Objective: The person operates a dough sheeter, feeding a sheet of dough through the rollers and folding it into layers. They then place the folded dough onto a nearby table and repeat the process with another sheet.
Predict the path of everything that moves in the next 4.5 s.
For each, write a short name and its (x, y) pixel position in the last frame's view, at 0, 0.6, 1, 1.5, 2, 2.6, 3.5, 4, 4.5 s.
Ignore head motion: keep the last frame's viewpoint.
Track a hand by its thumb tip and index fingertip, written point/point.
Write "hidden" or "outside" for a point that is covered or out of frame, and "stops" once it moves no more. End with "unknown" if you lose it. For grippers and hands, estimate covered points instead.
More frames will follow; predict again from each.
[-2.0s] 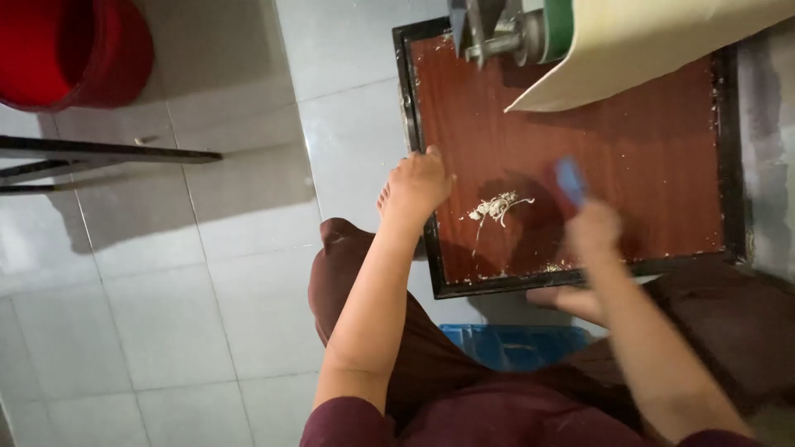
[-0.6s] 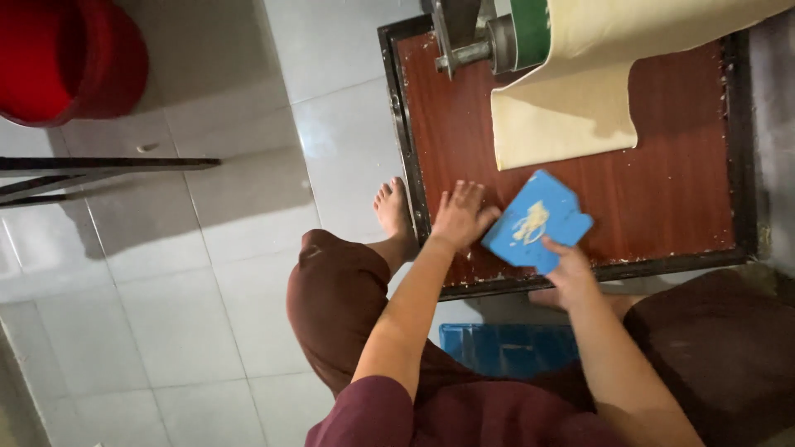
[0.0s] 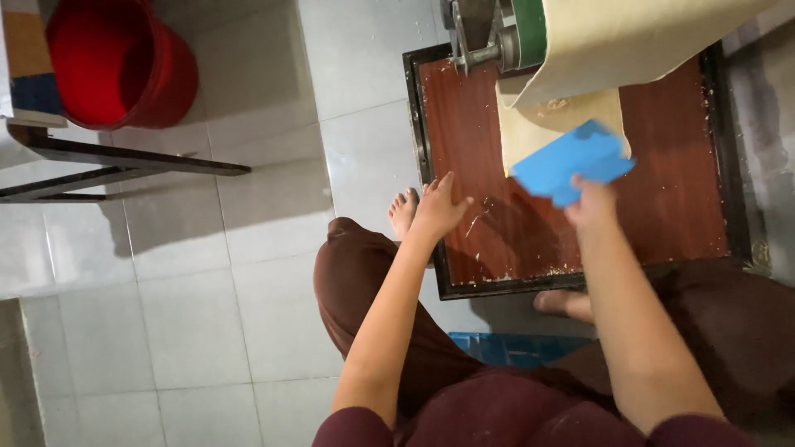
blue plastic dough scraper: (571, 163) (492, 241) stops
long pale dough sheet: (596, 68) (596, 68) (596, 68) (612, 60) (615, 67) (610, 78) (613, 70) (616, 65) (616, 77)
left hand: (473, 202)/(454, 175) (458, 264)/(438, 220) (502, 181)/(482, 143) (563, 82)/(547, 71) (576, 74)/(570, 79) (550, 125)/(529, 134) (499, 147)/(496, 152) (585, 74)/(578, 77) (561, 98)/(533, 109)
right hand: (568, 174)/(587, 168) (532, 241)/(558, 227) (675, 141)/(699, 120) (696, 48)/(738, 13) (732, 31)/(743, 23) (667, 100)/(668, 94) (684, 61)/(711, 33) (727, 30)/(740, 26) (690, 72)/(698, 59)

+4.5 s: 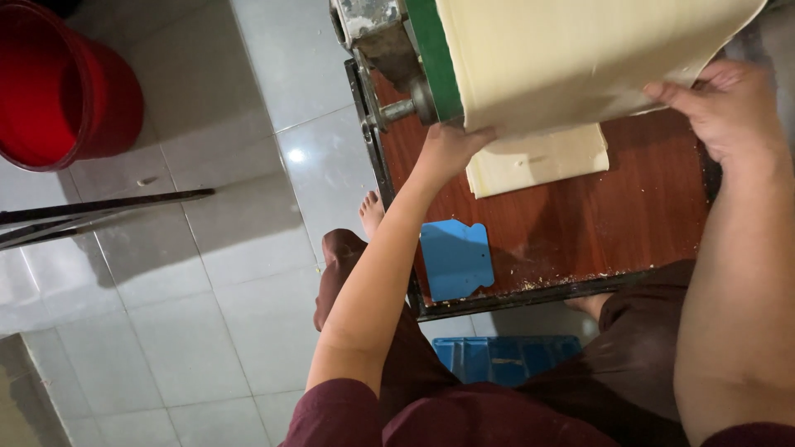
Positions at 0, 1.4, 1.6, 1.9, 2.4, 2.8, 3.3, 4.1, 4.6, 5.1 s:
long pale dough sheet: (565, 89) (558, 90) (559, 86) (557, 89) (553, 93) (543, 96) (540, 101) (550, 83) (560, 87) (561, 90)
left hand: (495, 132)/(464, 147) (485, 149)/(455, 128) (503, 138)/(475, 122) (516, 126)/(508, 101) (506, 134)/(497, 117) (500, 150)/(475, 133) (488, 196)/(475, 192) (503, 131)/(484, 117) (515, 122)/(509, 99) (510, 127)/(496, 103)
right hand: (646, 88)/(655, 70) (632, 87)/(654, 54) (654, 67)/(679, 36) (681, 51)/(699, 34) (629, 109)/(634, 95) (598, 139)/(614, 134) (584, 169)/(594, 161) (644, 103)/(654, 63) (653, 74)/(666, 53) (613, 124)/(619, 103)

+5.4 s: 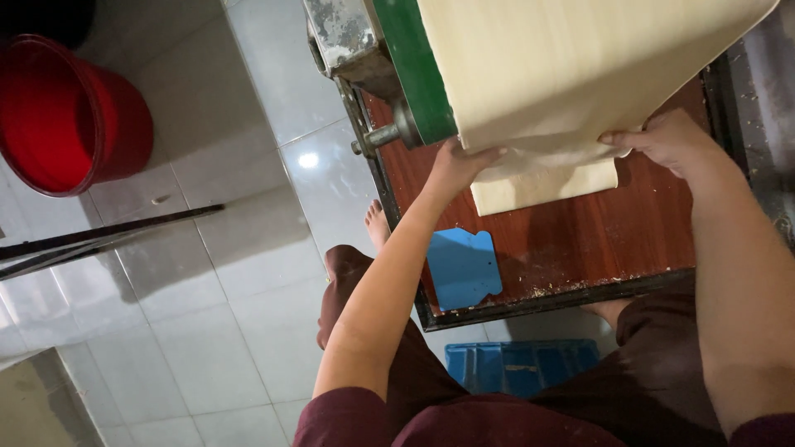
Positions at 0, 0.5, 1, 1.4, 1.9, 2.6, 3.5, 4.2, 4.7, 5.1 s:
left hand: (505, 150)/(496, 138) (493, 190)/(482, 179) (470, 219)/(467, 207) (503, 148)/(462, 127) (502, 137)/(502, 115) (505, 141)/(500, 119) (477, 186)/(478, 184) (501, 137)/(482, 130) (493, 143)/(489, 131) (506, 161)/(469, 145)
right hand: (603, 142)/(625, 148) (588, 173)/(603, 157) (577, 176)/(638, 168) (651, 71)/(683, 14) (708, 66)/(703, 71) (607, 137)/(621, 119) (581, 188)/(623, 186) (696, 63)/(710, 12) (647, 94)/(659, 65) (614, 136)/(626, 104)

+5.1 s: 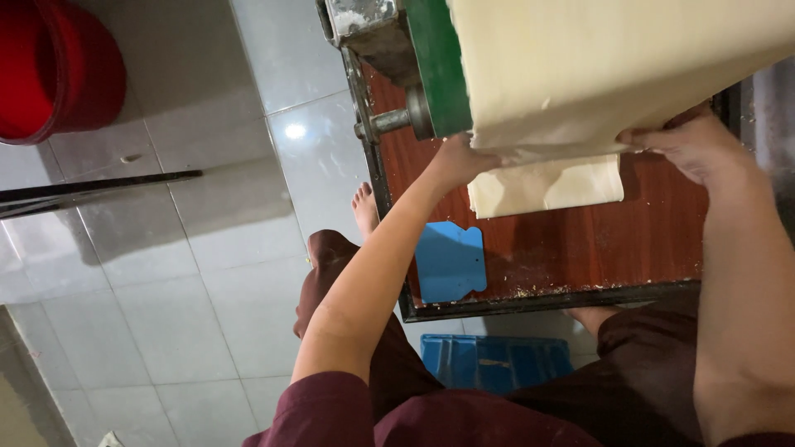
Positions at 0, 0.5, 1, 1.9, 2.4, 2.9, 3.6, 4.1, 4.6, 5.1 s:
long pale dough sheet: (571, 99) (575, 105) (567, 103) (585, 89) (582, 101) (578, 100) (572, 109) (565, 104) (575, 97) (577, 105)
left hand: (510, 158)/(472, 135) (502, 204)/(476, 198) (427, 170)/(434, 168) (472, 166)/(464, 168) (505, 140)/(508, 135) (482, 167)/(499, 174) (488, 213)/(465, 208) (452, 198)/(456, 195) (522, 135)/(492, 103) (507, 164)/(465, 166)
right hand: (622, 143)/(637, 111) (595, 174)/(606, 148) (591, 172)/(618, 172) (679, 96)/(701, 61) (672, 94)/(686, 85) (628, 152)/(637, 132) (591, 194)/(624, 181) (603, 170)/(652, 125) (720, 70)/(752, 17) (655, 120)/(706, 141)

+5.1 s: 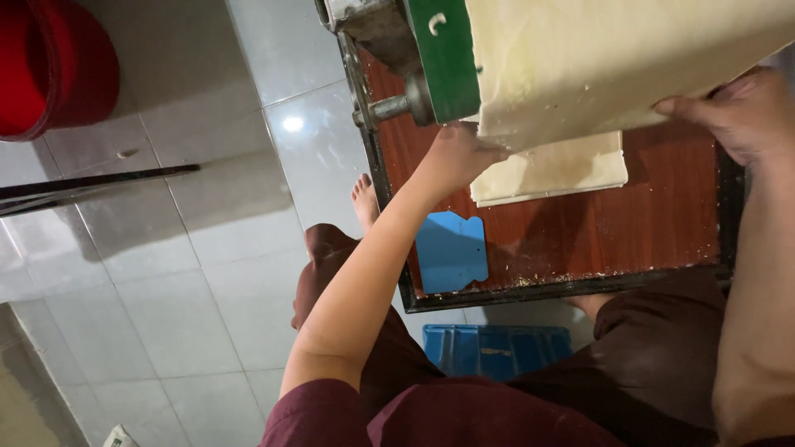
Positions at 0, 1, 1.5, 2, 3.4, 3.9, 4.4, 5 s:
long pale dough sheet: (578, 93) (574, 98) (569, 91) (570, 79) (579, 100) (573, 99) (575, 93) (569, 90)
left hand: (507, 155)/(465, 157) (498, 198)/(473, 196) (464, 192)/(475, 194) (518, 119)/(493, 97) (498, 192)/(492, 197) (447, 182)/(460, 177) (526, 120)/(491, 78) (523, 142)/(504, 129)
right hand: (657, 107)/(708, 127) (590, 179)/(625, 156) (638, 109)/(675, 90) (735, 56)/(759, 51) (693, 106)/(744, 118) (651, 104)/(681, 125) (606, 125)/(625, 122) (602, 145)/(650, 82)

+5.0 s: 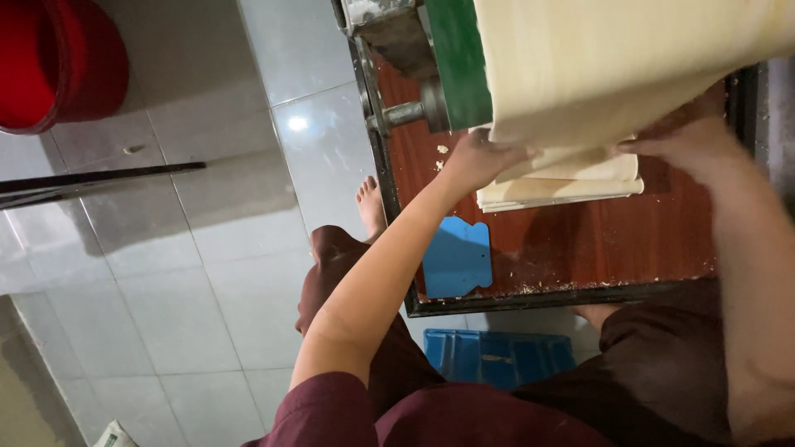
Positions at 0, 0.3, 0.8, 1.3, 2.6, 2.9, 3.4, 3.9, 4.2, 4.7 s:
blue plastic dough scraper: (456, 257) (456, 257) (456, 257) (456, 257) (456, 257) (456, 257) (456, 257) (456, 257) (456, 257) (469, 265)
long pale dough sheet: (584, 99) (593, 103) (588, 110) (581, 114) (567, 168) (570, 175) (624, 166) (671, 213) (662, 215) (665, 246)
left hand: (538, 150)/(517, 136) (525, 195)/(481, 182) (516, 205)/(500, 209) (502, 180)/(484, 197) (507, 145)/(491, 145) (464, 132)/(484, 117) (543, 147)/(535, 146) (622, 196)/(573, 193) (552, 208)/(529, 197) (448, 235)/(440, 225)
right hand: (615, 154)/(664, 93) (746, 101)/(743, 39) (688, 86)/(707, 78) (608, 137)/(618, 125) (602, 139)/(631, 139) (610, 132)/(622, 141) (708, 167)/(676, 136) (701, 243)/(703, 243) (717, 249)/(725, 234) (622, 340)/(622, 283)

